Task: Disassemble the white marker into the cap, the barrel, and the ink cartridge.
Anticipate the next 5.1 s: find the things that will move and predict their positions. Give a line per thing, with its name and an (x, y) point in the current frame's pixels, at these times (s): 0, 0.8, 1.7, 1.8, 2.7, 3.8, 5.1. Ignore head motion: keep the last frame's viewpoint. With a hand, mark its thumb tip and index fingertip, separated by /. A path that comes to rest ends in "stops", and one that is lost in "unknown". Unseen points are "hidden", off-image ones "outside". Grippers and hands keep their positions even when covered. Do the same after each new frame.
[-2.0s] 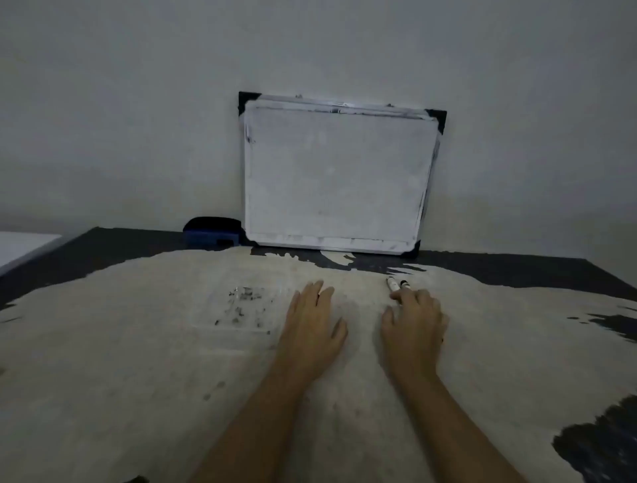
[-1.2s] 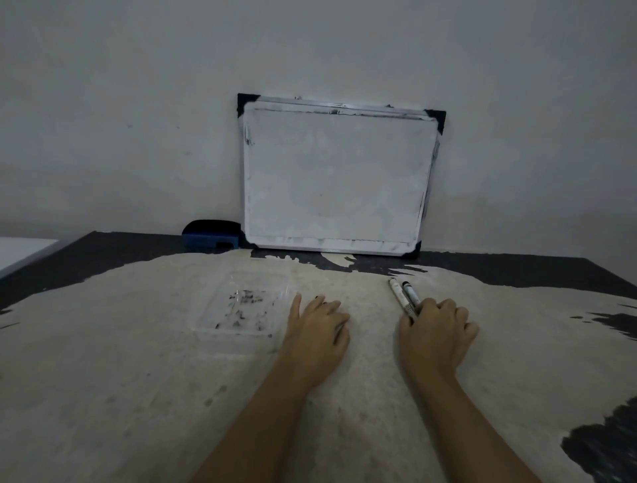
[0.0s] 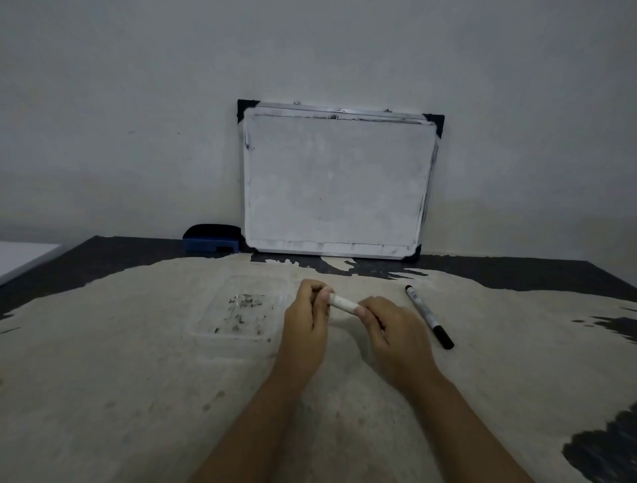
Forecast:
white marker with black cap and white end: (360, 310) (374, 300) (411, 298) (414, 298) (396, 296) (402, 301) (397, 295)
white marker end plug: hidden hidden (355, 311) (359, 327) (353, 341) (347, 341) (347, 341)
left hand: (328, 289)/(334, 298) (328, 285)/(336, 298) (357, 310)/(357, 307) (360, 318)/(363, 313) (347, 325)/(351, 325) (348, 319)/(351, 310) (356, 317)/(358, 302)
right hand: (360, 304)/(357, 318) (363, 302)/(370, 303) (396, 310)/(388, 299) (402, 311)/(387, 304) (386, 310)/(376, 315) (387, 322)/(373, 316) (385, 308)/(368, 303)

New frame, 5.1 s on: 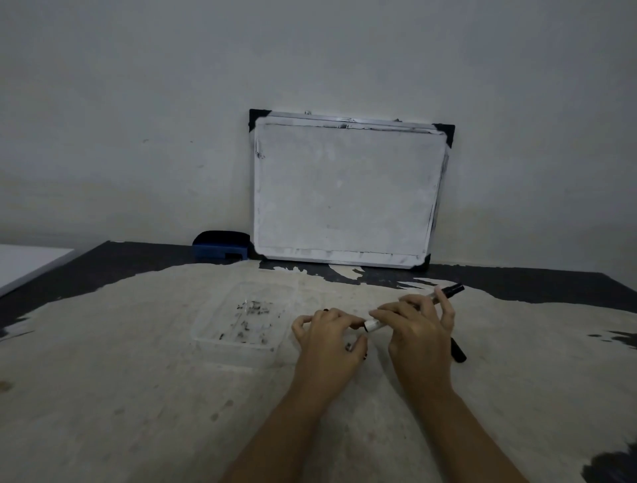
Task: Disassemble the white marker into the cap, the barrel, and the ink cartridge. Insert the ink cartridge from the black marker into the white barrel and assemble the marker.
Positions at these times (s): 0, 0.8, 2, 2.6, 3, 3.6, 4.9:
white marker with black cap and white end: (411, 308) (421, 310) (430, 310) (386, 306) (335, 276) (277, 254) (291, 252)
black ink cartridge: (363, 327) (367, 324) (278, 308) (272, 327) stops
black ink cartridge: (328, 318) (328, 318) (328, 318) (328, 318) (328, 318) (317, 329) (363, 228)
left hand: (366, 327)/(368, 312) (367, 327)/(364, 313) (263, 303)/(262, 306) (383, 290)/(373, 286) (332, 253)/(329, 251) (270, 226)/(265, 222) (340, 245)/(344, 228)
right hand: (395, 318)/(378, 313) (405, 326)/(386, 311) (417, 315)/(413, 279) (371, 315)/(402, 279) (362, 308)/(397, 270) (297, 333)/(320, 324) (367, 233)/(358, 222)

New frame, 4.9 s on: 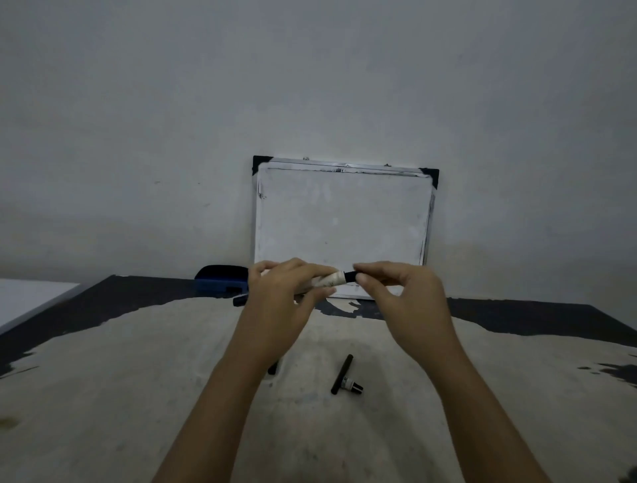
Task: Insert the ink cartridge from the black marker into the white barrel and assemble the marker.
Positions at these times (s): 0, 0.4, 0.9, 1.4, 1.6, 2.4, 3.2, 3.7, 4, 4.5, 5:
white marker with black cap and white end: (291, 289) (294, 303) (298, 297) (308, 302) (305, 301) (312, 304) (291, 311) (302, 310) (321, 306) (427, 322) (444, 355)
white marker end plug: (352, 386) (352, 386) (360, 299) (358, 275) (351, 273) (353, 278) hidden hidden hidden hidden hidden
left hand: (334, 283)/(338, 267) (325, 284)/(323, 272) (332, 285)/(332, 273) (346, 294)/(350, 282) (348, 289)/(348, 277) (350, 294)/(347, 279) (302, 273)/(292, 267) (300, 273)/(298, 271) (299, 289)/(299, 286) (299, 309)/(294, 297) (305, 319)/(299, 299)
right hand: (359, 271)/(351, 261) (341, 326)/(342, 298) (363, 291)/(357, 288) (366, 273)/(362, 259) (357, 274)/(357, 254) (352, 284)/(354, 265) (299, 330)/(299, 318) (304, 324)/(306, 320) (338, 309)/(337, 303) (432, 322)/(432, 327) (457, 358)/(462, 361)

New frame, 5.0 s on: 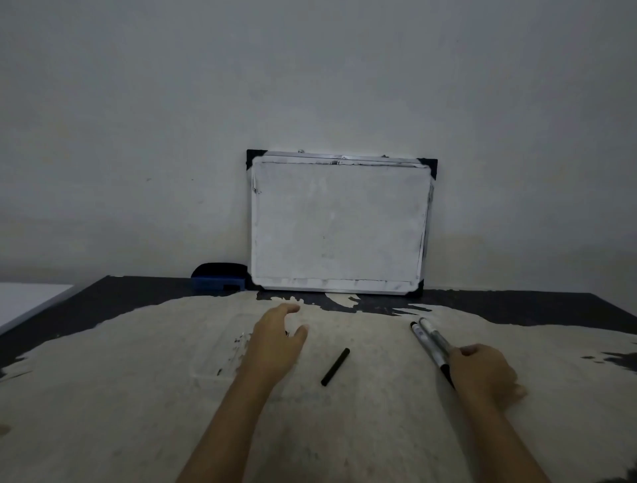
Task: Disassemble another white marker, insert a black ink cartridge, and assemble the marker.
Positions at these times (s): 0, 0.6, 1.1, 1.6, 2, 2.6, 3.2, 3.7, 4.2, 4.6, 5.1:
white marker with black cap and black end: (433, 352) (425, 339) (391, 335) (359, 350) (371, 345) (396, 346) (395, 324) (393, 337) (385, 337) (399, 330) (410, 329)
black marker end plug: hidden hidden hidden hidden hidden (342, 362) (348, 364) (388, 404) stops
black ink cartridge: hidden hidden hidden hidden hidden hidden hidden hidden (339, 342) (348, 334) (258, 322)
left hand: (304, 316)/(297, 295) (353, 344)/(342, 309) (354, 355)/(334, 324) (329, 334)/(336, 349) (327, 332)/(331, 348) (338, 356)/(338, 342) (339, 341)/(337, 318) (337, 347)/(337, 327) (340, 343)/(341, 328) (343, 333)/(349, 322) (253, 310)/(254, 305)
right hand: (460, 351)/(464, 354) (435, 346)/(441, 347) (397, 338)/(390, 343) (361, 346)/(362, 364) (370, 348)/(366, 349) (386, 355)/(389, 350) (394, 337)/(384, 325) (400, 353)/(383, 348) (384, 350)/(374, 339) (394, 342)/(387, 327) (399, 338)/(398, 320)

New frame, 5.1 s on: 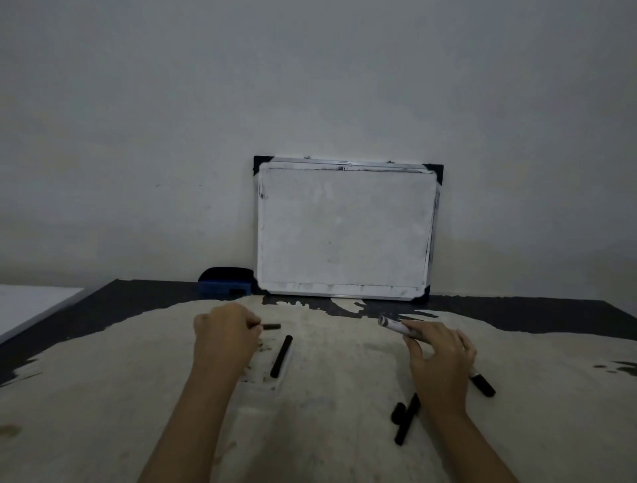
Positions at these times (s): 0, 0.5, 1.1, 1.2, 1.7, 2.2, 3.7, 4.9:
white marker with black cap and black end: (416, 335) (379, 308) (331, 306) (323, 306) (326, 313) (336, 306) (324, 321) (331, 323)
black marker end plug: (398, 413) (398, 413) (398, 413) (398, 413) (398, 413) (398, 413) (372, 351) (380, 300)
black ink cartridge: (407, 419) (407, 419) (407, 419) (407, 419) (407, 414) (405, 274) hidden hidden
black ink cartridge: (264, 327) (264, 338) (264, 361) stops
left hand: (259, 314)/(260, 310) (338, 292)/(333, 282) (338, 285)/(336, 288) (330, 284)/(330, 285) (337, 293)/(334, 292) (361, 307)/(353, 288) (355, 317)/(347, 305) (364, 317)/(356, 303)
right hand: (405, 344)/(404, 326) (367, 310)/(382, 281) (378, 348)/(393, 353) (394, 369)/(418, 377) (407, 391)/(419, 394) (423, 265)/(427, 272) (369, 358)/(365, 349) (377, 304)/(382, 302)

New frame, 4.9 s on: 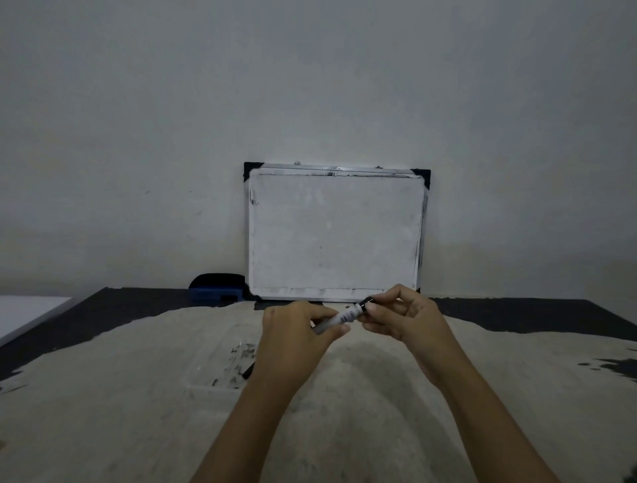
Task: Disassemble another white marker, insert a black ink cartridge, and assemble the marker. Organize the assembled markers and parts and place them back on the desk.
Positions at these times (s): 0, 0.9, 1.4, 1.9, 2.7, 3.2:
white marker with black cap and white end: (427, 339) (427, 339) (427, 339) (427, 339) (408, 344) (407, 340)
white marker with black cap and black end: (320, 328) (332, 326) (333, 320) (422, 348) (402, 351) (395, 350)
black ink cartridge: (249, 371) (249, 371) (249, 371) (249, 371) (274, 361) (270, 366)
clear plastic tray: (227, 368) (227, 368) (227, 368) (227, 368) (262, 364) (260, 366)
left hand: (353, 321)/(345, 307) (361, 317)/(354, 309) (333, 293)/(334, 289) (330, 347)/(324, 330) (295, 368)/(313, 327) (315, 344)/(315, 320)
right hand: (366, 308)/(371, 305) (357, 310)/(369, 308) (326, 327)/(322, 332) (423, 347)/(431, 355) (402, 356)/(413, 357) (391, 346)/(407, 338)

